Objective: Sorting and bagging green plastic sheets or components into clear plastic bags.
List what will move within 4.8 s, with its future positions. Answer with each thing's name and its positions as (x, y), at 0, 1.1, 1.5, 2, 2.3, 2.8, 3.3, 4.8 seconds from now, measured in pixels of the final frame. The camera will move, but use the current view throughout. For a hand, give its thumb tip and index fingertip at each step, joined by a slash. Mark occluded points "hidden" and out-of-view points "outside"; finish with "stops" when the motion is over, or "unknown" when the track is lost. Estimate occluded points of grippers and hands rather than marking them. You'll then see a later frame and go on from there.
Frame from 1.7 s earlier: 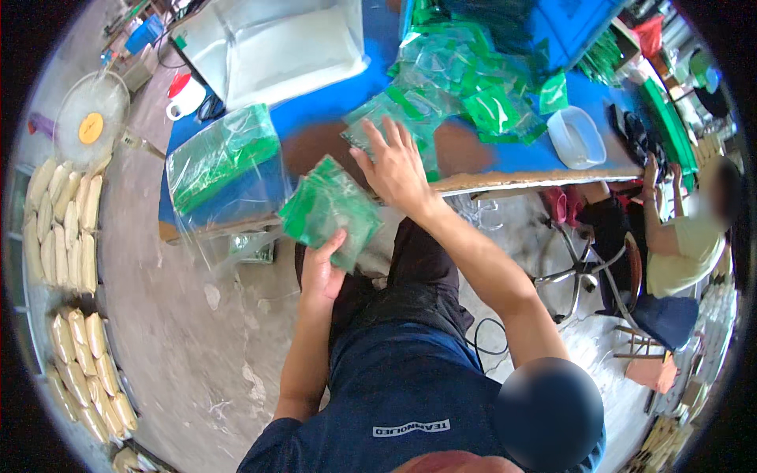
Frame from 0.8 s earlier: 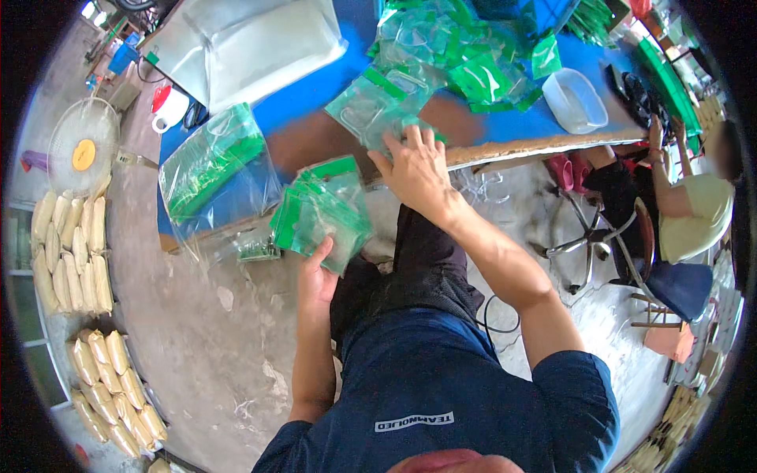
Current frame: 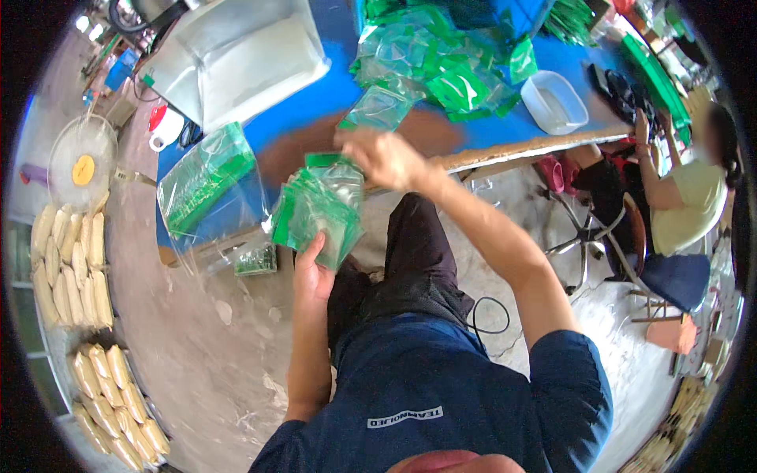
stack of green and clear pouches: (317, 214) (333, 212) (349, 213) (326, 232) (321, 218) (308, 219) (331, 212) (323, 217)
small green and clear pouch: (378, 111) (415, 160) (321, 188) hidden hidden hidden hidden hidden
small green and clear pouch: hidden hidden hidden hidden (374, 123) (342, 152) (345, 179) hidden
left hand: (318, 236)/(317, 220) (333, 233)/(330, 212) (354, 230)/(348, 206) (330, 258)/(325, 232) (329, 243)/(321, 216) (322, 246)/(313, 219) (338, 238)/(331, 214) (321, 248)/(322, 226)
right hand: (348, 152)/(343, 143) (424, 180)/(419, 155) (339, 193)/(341, 177) (379, 113)/(381, 76) (403, 155)/(375, 149) (363, 196)/(355, 176) (372, 176)/(364, 169) (390, 149)/(411, 125)

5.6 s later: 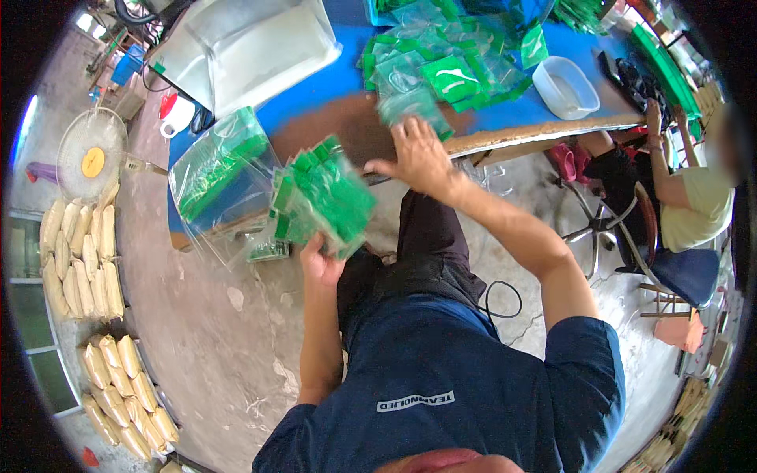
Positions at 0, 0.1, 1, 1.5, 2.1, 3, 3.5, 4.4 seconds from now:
stack of green and clear pouches: (322, 196) (319, 204) (340, 192) (333, 191) (340, 190) (313, 207) (315, 202) (333, 193)
small green and clear pouch: (408, 112) (393, 134) hidden hidden hidden hidden hidden hidden
small green and clear pouch: hidden hidden (438, 91) (394, 98) hidden hidden hidden hidden
small green and clear pouch: hidden hidden hidden hidden (381, 106) (367, 113) (371, 141) (359, 156)
left hand: (317, 233)/(319, 209) (313, 241)/(317, 214) (334, 216)/(335, 196) (322, 223)/(339, 190) (334, 219)/(339, 192) (319, 238)/(316, 210) (314, 236)/(315, 212) (335, 229)/(331, 202)
right hand: (372, 165)/(398, 122) (379, 174)/(385, 144) (409, 114)/(429, 87) (413, 104)/(412, 98) (399, 151)/(408, 141) (363, 144)/(363, 118) (382, 137)/(380, 126) (383, 114)/(385, 108)

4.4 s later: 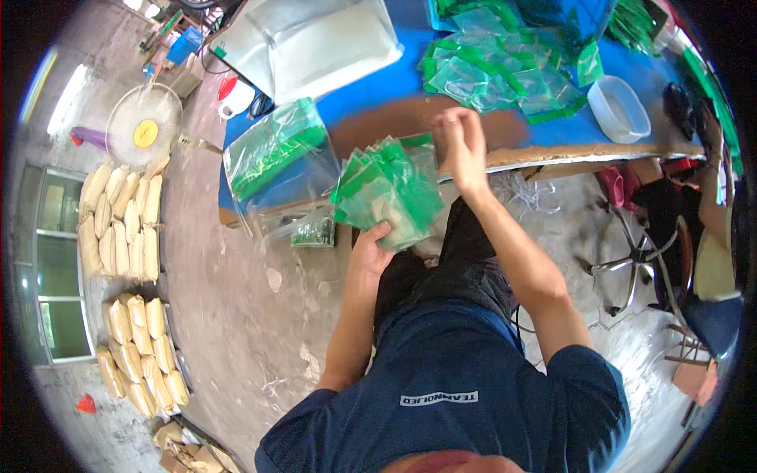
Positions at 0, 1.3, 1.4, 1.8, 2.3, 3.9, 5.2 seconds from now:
stack of green and clear pouches: (386, 193) (385, 122) (388, 130) (402, 124) (372, 128) (378, 207) (379, 208)
left hand: (384, 227)/(384, 201) (380, 140)/(353, 95) (378, 133)/(361, 97) (366, 94)/(372, 95) (351, 137)/(350, 123) (379, 192)/(398, 184) (371, 197)/(399, 181)
right hand: (440, 121)/(442, 116) (400, 164)/(407, 102) (403, 162)/(407, 101) (410, 159)/(421, 104) (390, 170)/(401, 121) (448, 226)/(434, 217) (424, 244)/(425, 226)

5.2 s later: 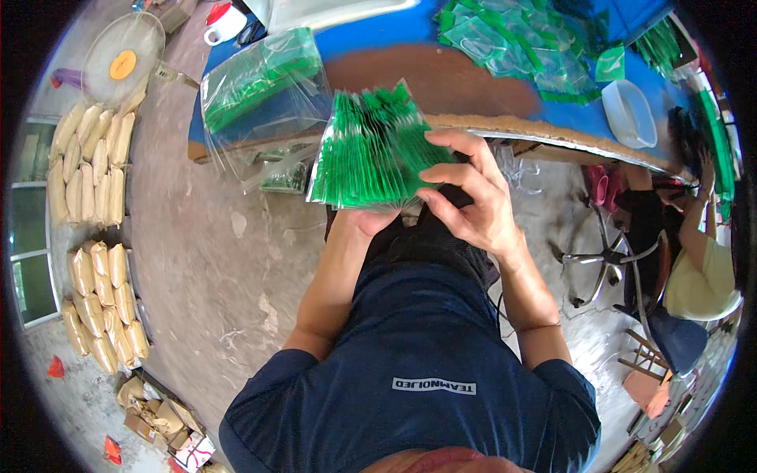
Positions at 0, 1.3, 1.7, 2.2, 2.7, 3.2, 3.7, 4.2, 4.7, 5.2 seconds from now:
stack of green and clear pouches: (376, 150) (373, 148) (374, 146) (370, 146) (362, 140) (381, 139) (371, 136) (411, 71) (402, 69) (402, 62)
small green and clear pouch: hidden hidden hidden hidden hidden (471, 32) (409, 110) hidden hidden hidden
left hand: (367, 137)/(401, 125) (356, 141)/(391, 124) (355, 147)/(385, 128) (346, 147)/(381, 123) (327, 140)/(373, 116) (391, 167)/(386, 138) (384, 170)/(379, 140) (419, 114)/(392, 54) (413, 91)/(374, 32) (417, 98)/(406, 54)
right hand: (423, 197)/(429, 178) (399, 213)/(403, 193) (399, 204)/(393, 188) (379, 207)/(386, 185) (372, 197)/(373, 169) (434, 55)/(440, 47) (431, 97)/(420, 88) (416, 112)/(438, 51) (409, 105)/(435, 35) (407, 116)/(433, 44)

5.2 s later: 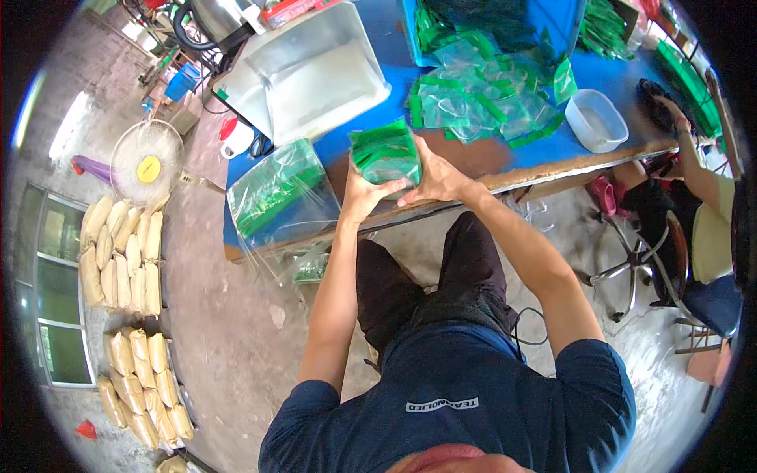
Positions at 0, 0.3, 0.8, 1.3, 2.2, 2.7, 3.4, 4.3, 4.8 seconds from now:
stack of green and clear pouches: (386, 156) (384, 157) (388, 209) (401, 254) (408, 159) (397, 131) (363, 201) (331, 193) (353, 193)
large clear bag of green pouches: (282, 203) (282, 203) (282, 203) (282, 203) (283, 204) (298, 192) (314, 197) (328, 191) (347, 191)
left hand: (405, 184)/(388, 147) (406, 185)/(395, 154) (387, 246)/(385, 195) (372, 249)/(379, 206) (258, 258)/(254, 243) (323, 217)/(318, 210) (325, 187)/(320, 183) (286, 188)/(292, 175) (296, 191)/(301, 174)
right hand: (401, 201)/(407, 132) (403, 198)/(406, 139) (428, 179)/(397, 220) (415, 263)/(419, 207) (415, 181)/(441, 133) (424, 133)/(413, 121) (356, 194)/(360, 188) (321, 165)/(339, 157) (359, 163)/(377, 152)

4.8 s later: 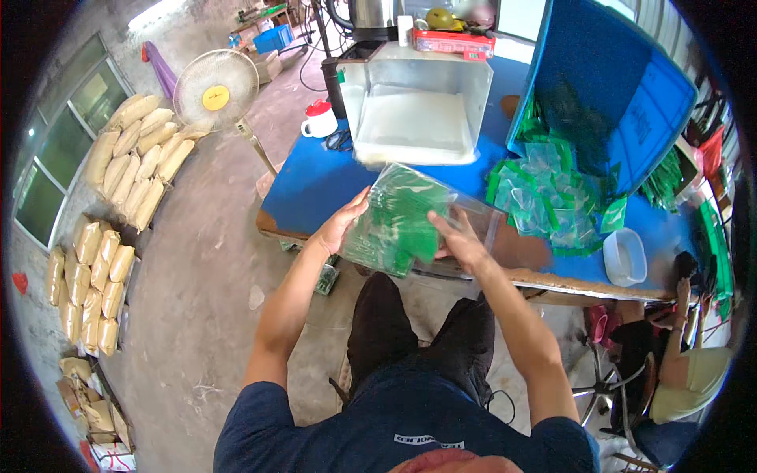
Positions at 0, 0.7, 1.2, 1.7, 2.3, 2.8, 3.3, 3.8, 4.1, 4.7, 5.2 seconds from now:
stack of green and clear pouches: (414, 227) (416, 215) (424, 224) (441, 218) (432, 210) (434, 209) (417, 213) stops
large clear bag of green pouches: (405, 222) (420, 215) (426, 228) (437, 224) (430, 220) (432, 222) (415, 224) stops
thin adhesive backing strip: hidden hidden hidden hidden hidden hidden hidden hidden hidden (416, 279) (483, 315)
left hand: (364, 198)/(370, 184) (389, 215)/(386, 179) (418, 214)/(417, 170) (402, 230)/(392, 186) (390, 295)/(379, 287) (386, 295)/(375, 289) (367, 294)/(360, 289) (357, 277)/(346, 272) (359, 285)/(354, 282) (353, 293)/(352, 290) (389, 195)/(374, 171)
right hand: (435, 205)/(447, 202) (429, 236)/(451, 205) (431, 270)/(439, 254) (414, 301)/(409, 283) (397, 257)/(397, 242) (399, 263)/(414, 225) (422, 248)/(445, 219) (454, 242)/(465, 213) (444, 266)/(449, 248) (372, 302)/(375, 294) (518, 348)/(516, 344)

